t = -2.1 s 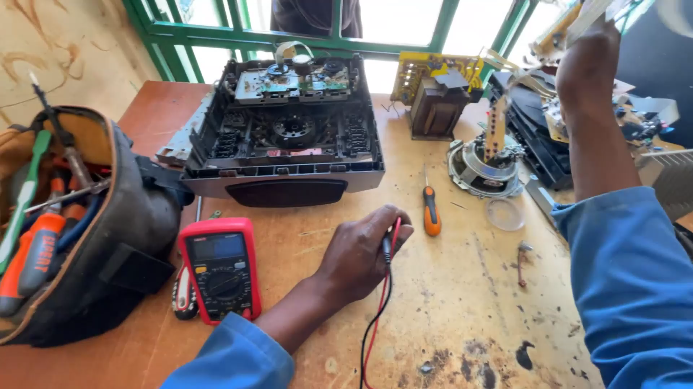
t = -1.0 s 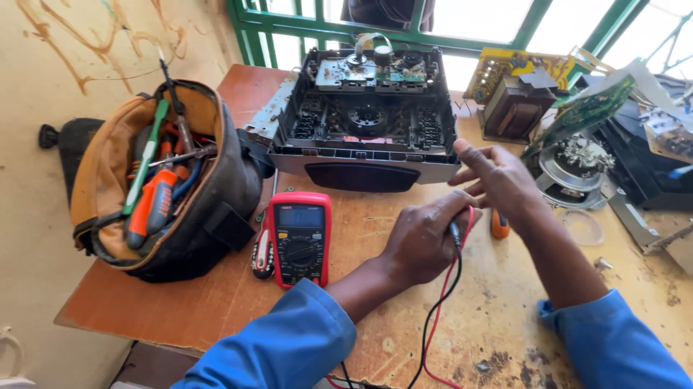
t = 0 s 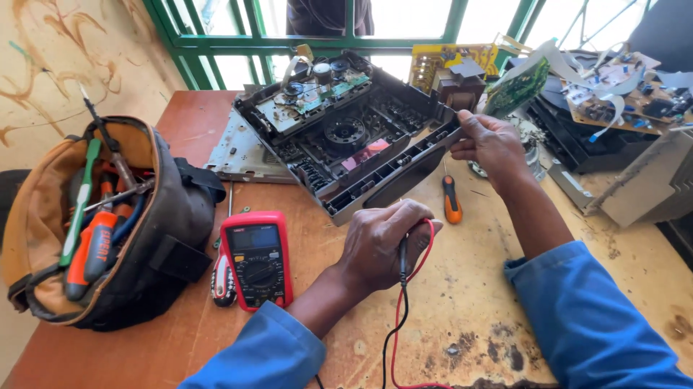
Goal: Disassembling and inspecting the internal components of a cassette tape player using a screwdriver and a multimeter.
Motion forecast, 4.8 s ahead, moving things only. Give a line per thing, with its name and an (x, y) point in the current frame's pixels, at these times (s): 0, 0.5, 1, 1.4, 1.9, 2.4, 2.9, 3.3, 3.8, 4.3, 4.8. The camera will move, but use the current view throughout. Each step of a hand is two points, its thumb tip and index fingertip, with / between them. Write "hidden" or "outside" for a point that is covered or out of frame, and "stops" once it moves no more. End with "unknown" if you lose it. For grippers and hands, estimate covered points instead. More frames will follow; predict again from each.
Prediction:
black cassette player housing with tape mechanism: (349, 132) (345, 134) (352, 128) (381, 134) (432, 167) (461, 179) (451, 190) (441, 188) (424, 194) (432, 212) (432, 212)
orange and black screwdriver: (450, 196) (450, 196) (450, 196) (450, 196) hidden hidden hidden hidden hidden (562, 170) (606, 187)
red and black multimeter probes: (409, 249) (410, 253) (416, 267) (417, 273) (451, 337) (446, 343) (468, 335) stops
left hand: (433, 228)/(432, 221) (435, 226)/(432, 222) (446, 245)/(441, 242) (444, 251)/(439, 244) (485, 321)/(484, 309) (494, 336)/(485, 324) (503, 290)/(502, 284) (489, 289)/(481, 291) (478, 263)/(478, 283) (483, 270)/(482, 287) (486, 287)/(485, 292)
right hand: (461, 113)/(454, 124) (405, 148)/(410, 184) (433, 137)/(430, 159) (492, 117)/(492, 148) (544, 130)/(536, 130) (564, 132)/(525, 150) (554, 138)/(547, 113) (518, 162)/(482, 149) (498, 166)/(474, 177) (528, 170)/(509, 157) (561, 183)/(545, 183)

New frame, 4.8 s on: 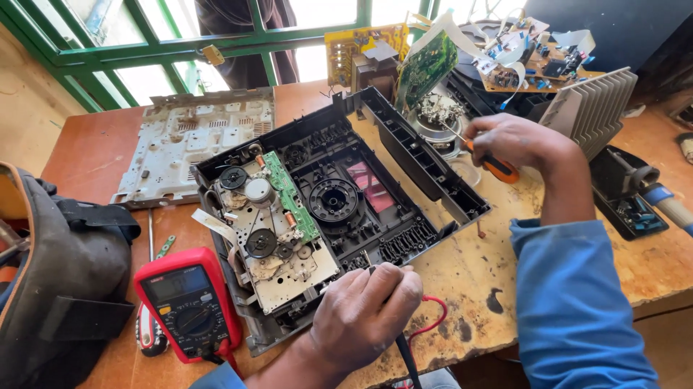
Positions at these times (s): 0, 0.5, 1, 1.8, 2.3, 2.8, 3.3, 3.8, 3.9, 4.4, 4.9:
orange and black screwdriver: (489, 161) (472, 133) (488, 130) hidden hidden hidden (458, 149) (402, 204) (388, 218) (288, 317) (284, 319)
red and black multimeter probes: (396, 330) (394, 331) (390, 331) (393, 332) (420, 330) (451, 330) (319, 245) (66, 145) (76, 144) (198, 238) (166, 216)
left hand: (410, 277)/(411, 281) (406, 275)/(411, 279) (409, 274)/(413, 274) (406, 272)/(410, 278) (442, 297)/(424, 302) (460, 325)/(443, 326) (274, 259)/(290, 258) (79, 164)/(47, 149) (89, 167)/(41, 139) (191, 265)/(203, 231) (240, 339)/(221, 323)
right hand: (478, 153)/(466, 155) (482, 138)/(452, 128) (463, 144)/(474, 140) (472, 166)/(477, 160) (474, 169)/(479, 159) (486, 158)/(480, 144) (490, 141)/(482, 123) (434, 98)/(416, 55) (384, 145)/(364, 112) (335, 273)/(342, 243) (331, 257)/(332, 214)

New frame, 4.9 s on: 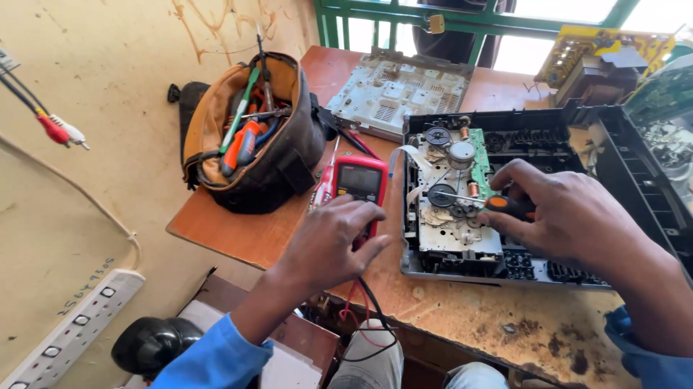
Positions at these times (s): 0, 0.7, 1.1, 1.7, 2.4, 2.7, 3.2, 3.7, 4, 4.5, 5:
black cassette player housing with tape mechanism: (531, 194) (541, 193) (537, 180) (524, 173) (523, 175) (523, 171) (525, 167) (537, 169) (542, 164) (541, 170) (533, 173)
orange and black screwdriver: (500, 204) (553, 155) (604, 133) (595, 163) (592, 166) (585, 169) (579, 199) hidden hidden hidden (592, 241)
left hand: (389, 238)/(382, 221) (467, 292)/(452, 262) (508, 291)/(474, 255) (526, 218)/(548, 210) (546, 225)/(542, 217) (545, 229)/(538, 219) (532, 237)/(538, 226) (533, 250)/(529, 238) (536, 250)/(524, 235) (519, 235)/(541, 233) (520, 235)/(537, 232)
right hand: (483, 222)/(499, 189) (540, 173)/(540, 146) (587, 143)/(612, 118) (558, 176)/(575, 158) (556, 179)/(572, 160) (547, 181)/(562, 166) (541, 219)/(569, 207) (555, 239)/(580, 237) (545, 232)/(579, 207) (584, 244)/(587, 243) (580, 240)/(587, 247)

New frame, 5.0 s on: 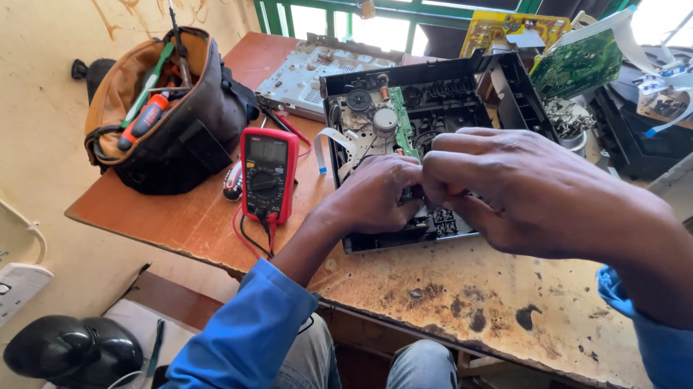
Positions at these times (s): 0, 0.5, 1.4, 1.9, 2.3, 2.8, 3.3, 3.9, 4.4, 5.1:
black cassette player housing with tape mechanism: (431, 146) (423, 148) (423, 148) (422, 151) (424, 152) (426, 151) (429, 153) (437, 153) (460, 155) (495, 158)
orange and black screwdriver: (455, 197) (453, 185) (464, 181) (462, 174) (474, 169) (472, 174) (485, 166) (488, 182) (595, 133) outside
left hand: (418, 205)/(433, 202) (419, 208)/(434, 207) (417, 206)/(437, 202) (416, 207)/(439, 204) (425, 210)/(449, 197) (423, 211)/(448, 198) (422, 211)/(447, 201) (425, 206)/(455, 194) (445, 190)/(459, 178) (598, 282)/(623, 282)
right hand: (445, 197)/(450, 202) (446, 203)/(448, 187) (455, 200)/(457, 174) (461, 196)/(452, 166) (445, 206)/(452, 160) (458, 194)/(460, 178) (446, 200)/(468, 156) (496, 195)/(476, 191) (596, 151)/(579, 130) (683, 106)/outside

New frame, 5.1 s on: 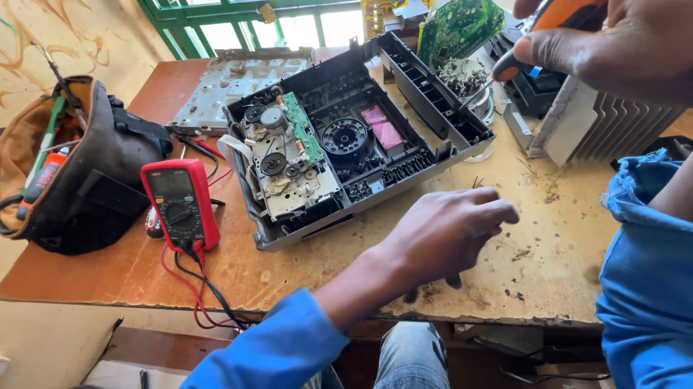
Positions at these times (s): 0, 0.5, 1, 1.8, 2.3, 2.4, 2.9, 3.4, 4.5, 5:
black cassette player housing with tape mechanism: (349, 138) (349, 138) (349, 138) (342, 138) (338, 139) (336, 139) (331, 138) (338, 138) (343, 141) (350, 147)
orange and black screwdriver: (531, 41) (509, 35) (483, 29) (267, 29) (200, 54) (205, 59) (210, 54) (212, 56) (221, 78) hidden
left hand: (498, 226)/(518, 220) (503, 187)/(518, 182) (341, 137)/(340, 137) (246, 116)/(236, 81) (258, 121)/(220, 83) (248, 118)/(224, 84) (249, 130)/(250, 105) (262, 127)/(257, 108) (261, 136)/(250, 117) (245, 140)/(254, 121)

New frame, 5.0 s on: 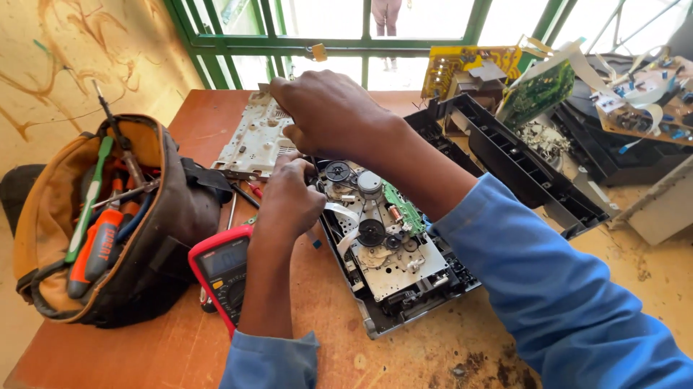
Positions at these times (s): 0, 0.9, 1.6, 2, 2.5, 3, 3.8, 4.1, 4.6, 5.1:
right hand: (298, 129)/(296, 113) (296, 117)/(293, 111) (294, 122)/(292, 113) (287, 122)/(291, 110) (287, 124)/(292, 109) (287, 130)/(295, 114) (281, 125)/(300, 109) stops

